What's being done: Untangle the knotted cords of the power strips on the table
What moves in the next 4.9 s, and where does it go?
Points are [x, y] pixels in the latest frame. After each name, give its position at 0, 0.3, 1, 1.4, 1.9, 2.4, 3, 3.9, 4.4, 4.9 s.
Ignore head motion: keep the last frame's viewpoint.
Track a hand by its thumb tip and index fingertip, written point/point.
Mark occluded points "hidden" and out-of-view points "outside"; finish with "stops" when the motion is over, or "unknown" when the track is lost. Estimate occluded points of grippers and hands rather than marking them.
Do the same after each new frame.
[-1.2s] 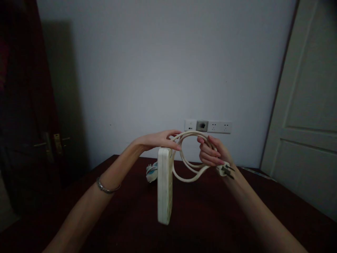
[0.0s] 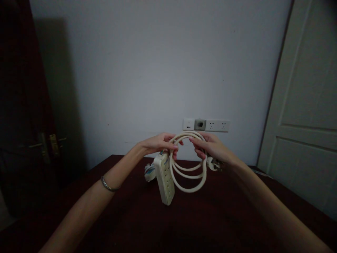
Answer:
cream Philips power strip with cord: [165, 179] [168, 193] [160, 198] [162, 207] [161, 200] [163, 199] [165, 204] [165, 203] [154, 201] [157, 196]
left hand: [179, 151]/[183, 145] [189, 143]/[191, 136] [190, 148]/[186, 150] [185, 131]/[177, 145] [174, 127]/[170, 139] [179, 124]/[171, 140] [172, 126]/[173, 136] [175, 125]/[173, 134] [183, 127]/[181, 135] [185, 130]/[182, 138]
right hand: [189, 138]/[187, 143] [187, 140]/[188, 146] [202, 165]/[187, 148] [199, 155]/[188, 143] [205, 158]/[203, 167] [202, 148]/[198, 147] [203, 140]/[207, 150] [199, 139]/[198, 140] [194, 145]/[192, 132] [188, 148]/[187, 145]

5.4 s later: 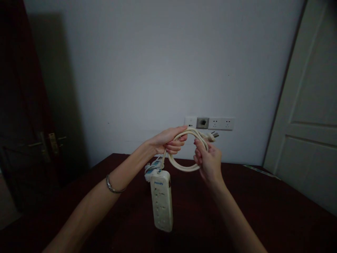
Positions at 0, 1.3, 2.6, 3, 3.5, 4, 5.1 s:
cream Philips power strip with cord: [162, 201] [152, 180] [171, 183] [167, 181] [174, 177] [182, 176] [172, 183]
left hand: [187, 127]/[181, 140] [197, 130]/[189, 139] [187, 152]/[191, 155] [189, 149]/[189, 155] [186, 144]/[189, 155] [181, 131]/[191, 148] [193, 145]/[191, 150]
right hand: [195, 139]/[197, 145] [209, 147]/[210, 159] [214, 139]/[214, 154] [211, 142]/[213, 154] [215, 142]/[218, 156] [215, 137]/[214, 150] [215, 135]/[215, 151]

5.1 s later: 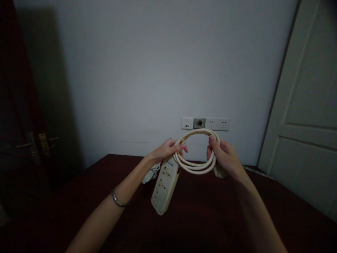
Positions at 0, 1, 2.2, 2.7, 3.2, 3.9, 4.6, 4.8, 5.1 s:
cream Philips power strip with cord: [165, 186] [160, 186] [169, 172] [169, 182] [156, 202] [152, 200] [155, 187] [162, 188] [162, 191]
left hand: [187, 147]/[186, 151] [168, 158]/[179, 146] [172, 142]/[171, 141] [172, 145]/[174, 140] [173, 137]/[171, 150] [164, 135]/[162, 146] [163, 134]/[160, 146] [166, 134]/[163, 147] [167, 135]/[163, 147]
right hand: [209, 136]/[210, 153] [214, 135]/[212, 149] [203, 138]/[201, 148] [191, 142]/[193, 154] [188, 143]/[189, 152] [206, 160]/[193, 162] [192, 153]/[184, 138] [198, 156]/[178, 148] [194, 160]/[181, 155]

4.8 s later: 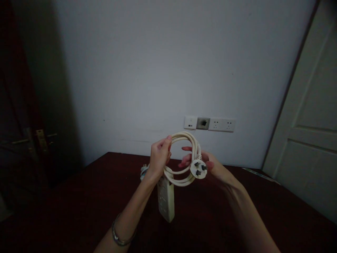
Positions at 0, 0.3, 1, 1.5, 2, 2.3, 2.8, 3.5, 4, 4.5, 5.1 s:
cream Philips power strip with cord: [166, 197] [166, 201] [164, 194] [167, 200] [164, 210] [164, 212] [161, 200] [165, 194] [174, 185] [188, 196] [181, 198]
left hand: [171, 136]/[166, 150] [172, 136]/[167, 149] [179, 141]/[174, 153] [179, 139]/[175, 152] [169, 136]/[170, 149] [169, 137]/[169, 149] [174, 138]/[172, 148] [161, 133]/[163, 140] [147, 129]/[154, 136] [168, 146]/[168, 153] [178, 157]/[174, 163]
right hand: [208, 162]/[183, 151] [203, 167]/[187, 159] [183, 161]/[188, 157] [187, 155]/[189, 149] [207, 171]/[192, 158] [197, 170]/[190, 158] [188, 164]/[186, 151] [189, 168]/[178, 152] [173, 176]/[168, 171] [185, 185]/[174, 177] [174, 178]/[169, 184]

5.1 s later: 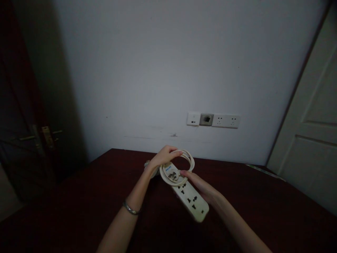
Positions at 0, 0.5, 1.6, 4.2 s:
cream Philips power strip with cord: [185, 193] [187, 185] [229, 181] [258, 185]
left hand: [182, 152]/[178, 159] [182, 157]/[182, 161] [183, 165]/[184, 167] [172, 165]/[176, 164]
right hand: [179, 173]/[173, 179] [187, 168]/[179, 170] [226, 167]/[225, 172] [244, 163]/[246, 159]

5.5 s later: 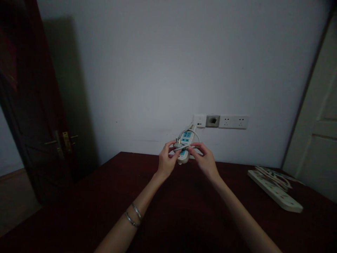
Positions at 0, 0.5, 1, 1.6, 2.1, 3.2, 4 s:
white power strip with blue sockets: [185, 145] [192, 148] [193, 151] [194, 156] [194, 157] [189, 163] [189, 164]
left hand: [180, 151]/[176, 142] [186, 153]/[188, 144] [186, 149]/[189, 148] [189, 151]/[189, 150] [189, 151]/[189, 150] [187, 149]/[187, 148] [182, 152]/[186, 152]
right hand: [190, 148]/[191, 147] [195, 150]/[199, 149] [195, 151]/[201, 151] [199, 156]/[205, 155] [200, 163]/[205, 156] [201, 151]/[201, 150] [203, 153]/[200, 153]

